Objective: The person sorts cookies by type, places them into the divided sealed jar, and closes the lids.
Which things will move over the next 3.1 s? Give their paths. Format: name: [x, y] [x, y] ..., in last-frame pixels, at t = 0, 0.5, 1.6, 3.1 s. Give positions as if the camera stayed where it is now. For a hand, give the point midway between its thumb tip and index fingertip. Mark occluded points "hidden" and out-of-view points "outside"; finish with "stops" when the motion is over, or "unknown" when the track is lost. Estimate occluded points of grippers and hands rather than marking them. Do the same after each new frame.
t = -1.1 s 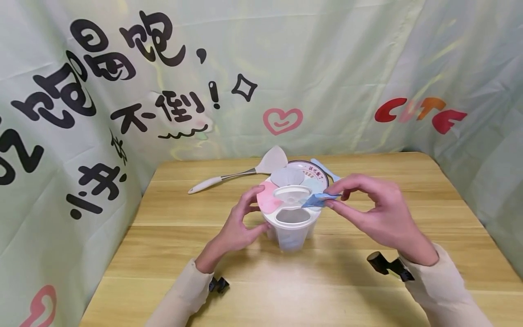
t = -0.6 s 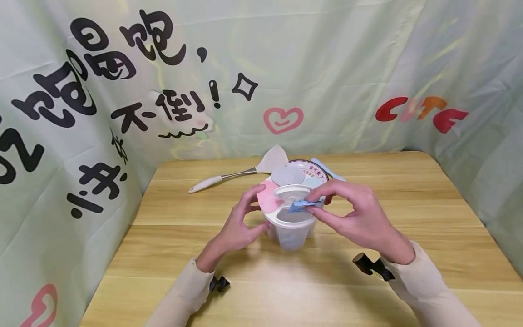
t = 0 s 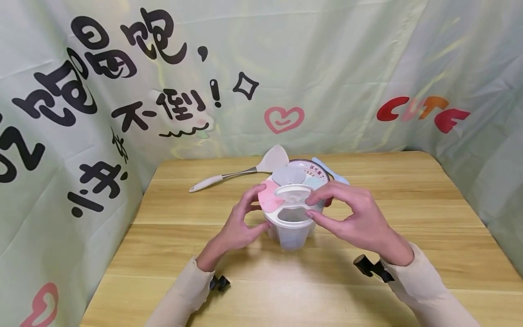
white flip lid of divided jar: [293, 193] [294, 193] [293, 202] [290, 214]
right hand: [313, 212] [316, 206] [314, 206] [307, 223]

